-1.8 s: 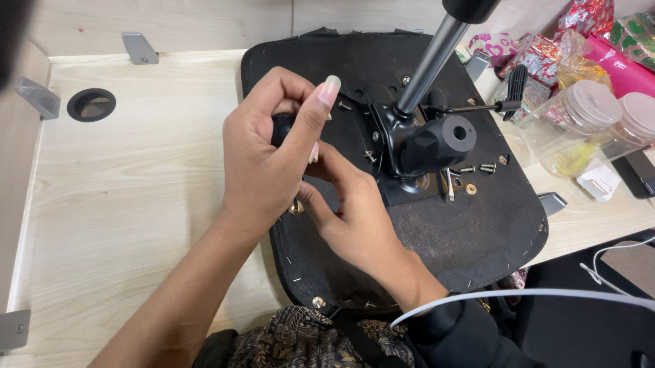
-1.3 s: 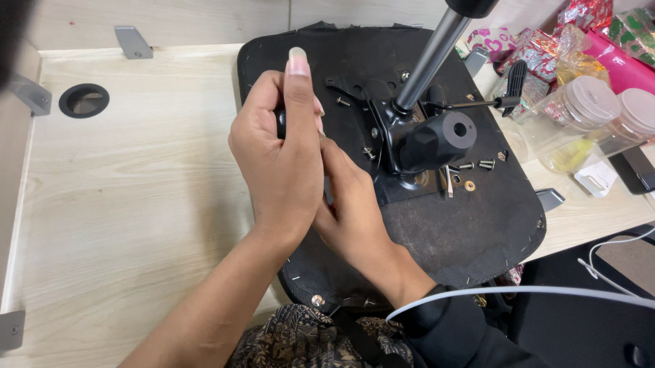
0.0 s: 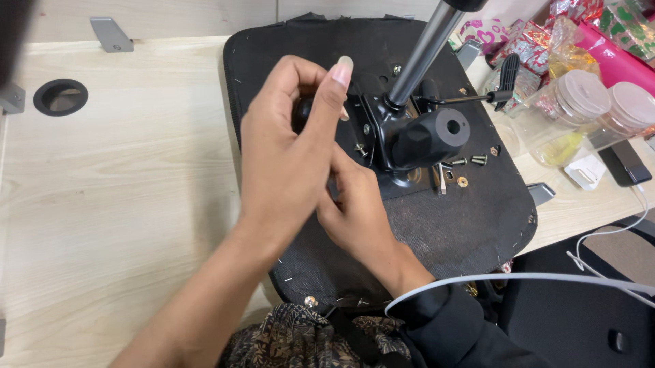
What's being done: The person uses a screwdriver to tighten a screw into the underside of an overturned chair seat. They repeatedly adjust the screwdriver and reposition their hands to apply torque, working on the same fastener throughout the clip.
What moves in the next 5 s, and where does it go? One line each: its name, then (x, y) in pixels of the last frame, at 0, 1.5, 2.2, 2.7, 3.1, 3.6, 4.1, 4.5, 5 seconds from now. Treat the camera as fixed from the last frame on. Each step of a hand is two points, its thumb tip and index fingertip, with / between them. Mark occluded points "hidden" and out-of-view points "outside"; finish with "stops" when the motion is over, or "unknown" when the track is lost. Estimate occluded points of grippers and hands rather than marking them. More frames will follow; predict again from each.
black-handled screwdriver: (301, 121) (308, 143) (322, 141) (343, 157) (329, 149) (277, 120) (293, 126) (286, 160) (295, 160)
left hand: (338, 80)/(331, 107) (333, 94)/(343, 122) (354, 116)/(358, 146) (364, 124)/(362, 153) (347, 88)/(359, 121) (301, 58)/(300, 120) (326, 83)/(321, 138) (317, 95)/(298, 152) (327, 126)/(310, 110)
right hand: (312, 182)/(309, 143) (305, 191)/(307, 175) (308, 196)/(314, 179) (305, 192)/(317, 178) (300, 186)/(304, 164) (288, 195)/(285, 170) (287, 190)/(288, 167) (281, 193)/(287, 181) (279, 192)/(283, 176)

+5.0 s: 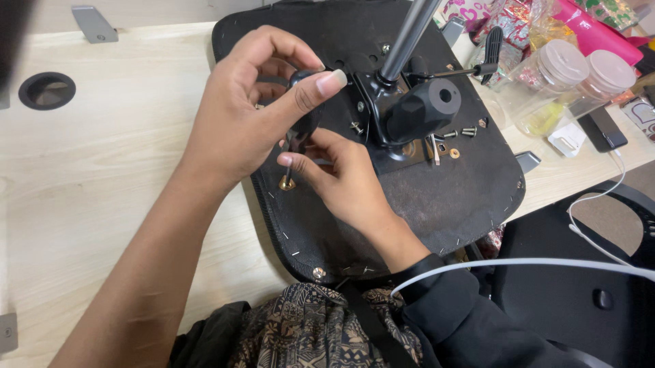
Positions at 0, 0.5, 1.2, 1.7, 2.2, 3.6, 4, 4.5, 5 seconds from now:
left hand: (335, 81)/(317, 69) (318, 111)/(307, 87) (322, 113)/(321, 70) (308, 118)/(296, 88) (328, 128)/(327, 86) (340, 118)/(313, 92) (332, 114)/(308, 93) (323, 107)/(297, 66) (327, 101)/(291, 75)
right hand: (284, 160)/(286, 146) (298, 160)/(291, 130) (289, 148)/(293, 123) (289, 147)/(290, 116) (284, 153)/(311, 126) (300, 139)/(312, 90) (313, 141)/(313, 68) (315, 134)/(316, 59) (315, 145)/(319, 75)

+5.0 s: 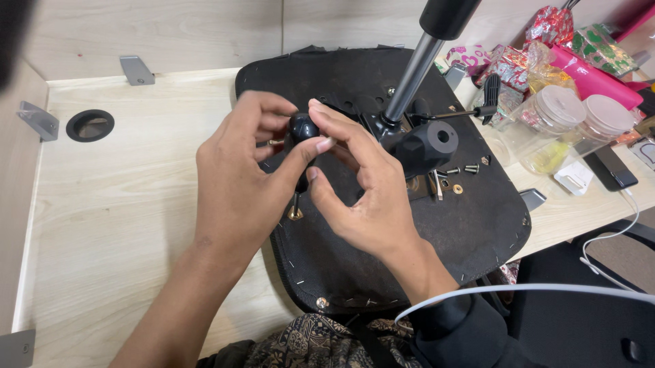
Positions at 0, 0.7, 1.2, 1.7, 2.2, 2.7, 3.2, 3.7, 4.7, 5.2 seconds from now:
black-handled screwdriver: (300, 149) (305, 146) (309, 151) (304, 159) (299, 155) (300, 156) (296, 155) (296, 155) (293, 161) (299, 165)
left hand: (326, 140)/(295, 118) (316, 152)/(301, 92) (320, 177)/(306, 105) (326, 167)/(301, 130) (319, 158)/(295, 130) (318, 160)/(306, 130) (309, 165)/(295, 128) (305, 167)/(294, 129) (310, 169)/(289, 139) (301, 181)/(303, 141)
right hand: (316, 177)/(319, 118) (310, 153)/(327, 117) (318, 141)/(319, 117) (300, 150)/(308, 117) (307, 144)/(306, 126) (311, 140)/(302, 115) (304, 150)/(294, 115) (308, 151)/(293, 115) (312, 157)/(282, 125) (291, 171)/(287, 132)

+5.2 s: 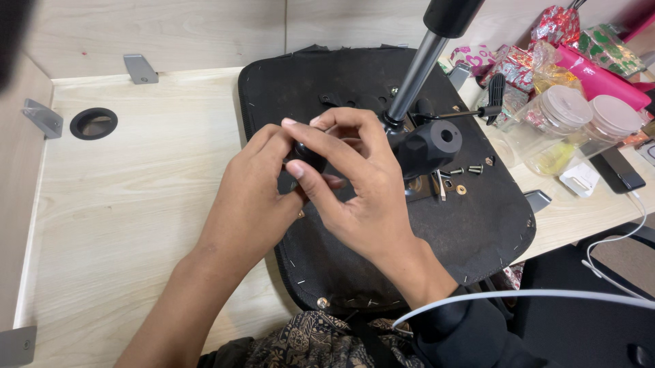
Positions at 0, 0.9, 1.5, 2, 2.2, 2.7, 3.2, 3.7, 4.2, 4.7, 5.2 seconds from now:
black-handled screwdriver: (303, 164) (299, 168) (309, 162) (310, 162) (313, 159) (316, 164) (310, 169) (318, 162) (312, 162) (318, 169) (313, 168)
left hand: (305, 180)/(307, 140) (311, 186)/(307, 139) (319, 177)/(305, 141) (323, 174)/(310, 131) (321, 172)/(314, 127) (311, 190)/(313, 151) (323, 187)/(312, 155) (318, 179)/(314, 135) (322, 180)/(306, 142) (319, 187)/(308, 127) (327, 193)/(312, 140)
right hand: (295, 170)/(292, 130) (294, 182)/(291, 141) (316, 163)/(310, 126) (310, 164)/(313, 125) (305, 160)/(319, 123) (311, 171)/(301, 131) (328, 170)/(303, 135) (298, 163)/(312, 118) (324, 164)/(307, 122) (308, 178)/(315, 134) (305, 174)/(311, 127)

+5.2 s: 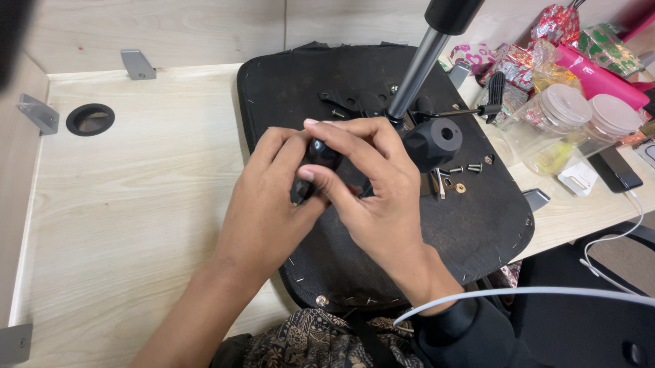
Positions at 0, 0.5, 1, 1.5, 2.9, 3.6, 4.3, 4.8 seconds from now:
left hand: (328, 191)/(313, 137) (329, 188)/(321, 138) (324, 183)/(319, 142) (332, 189)/(315, 137) (328, 178)/(322, 125) (340, 188)/(328, 127) (333, 193)/(317, 126) (325, 175)/(313, 126)
right hand: (305, 171)/(312, 123) (321, 162)/(312, 131) (331, 170)/(322, 119) (331, 166)/(324, 126) (336, 160)/(330, 127) (321, 163)/(352, 135) (312, 167)/(325, 125) (332, 158)/(311, 123)

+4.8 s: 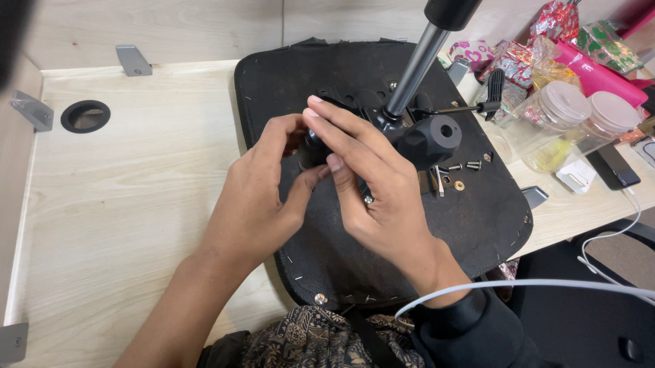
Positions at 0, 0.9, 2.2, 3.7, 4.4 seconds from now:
black-handled screwdriver: (312, 152) (320, 152) (320, 163) (317, 149) (313, 158)
left hand: (323, 171)/(310, 122) (317, 175)/(317, 121) (326, 175)/(324, 129) (323, 175)/(308, 118) (332, 182)/(312, 125)
right hand: (329, 154)/(309, 119) (317, 164)/(324, 113) (329, 161)/(325, 124) (310, 158)/(312, 110) (326, 148)/(317, 105)

